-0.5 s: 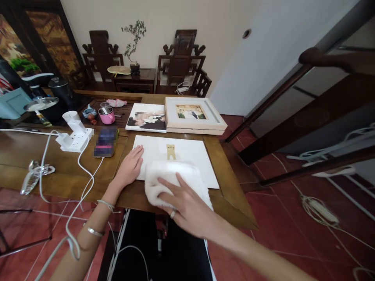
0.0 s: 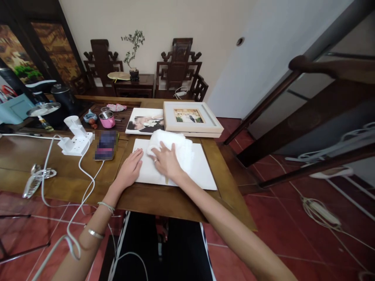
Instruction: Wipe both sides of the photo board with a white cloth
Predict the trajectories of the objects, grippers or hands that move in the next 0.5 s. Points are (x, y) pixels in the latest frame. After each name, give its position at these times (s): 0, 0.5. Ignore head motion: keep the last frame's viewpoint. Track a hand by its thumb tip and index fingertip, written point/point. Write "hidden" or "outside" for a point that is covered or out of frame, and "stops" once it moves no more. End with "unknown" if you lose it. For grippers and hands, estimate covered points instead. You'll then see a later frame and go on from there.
white cloth: (171, 151) (168, 167)
right hand: (155, 157)/(150, 153) (164, 181)/(156, 182)

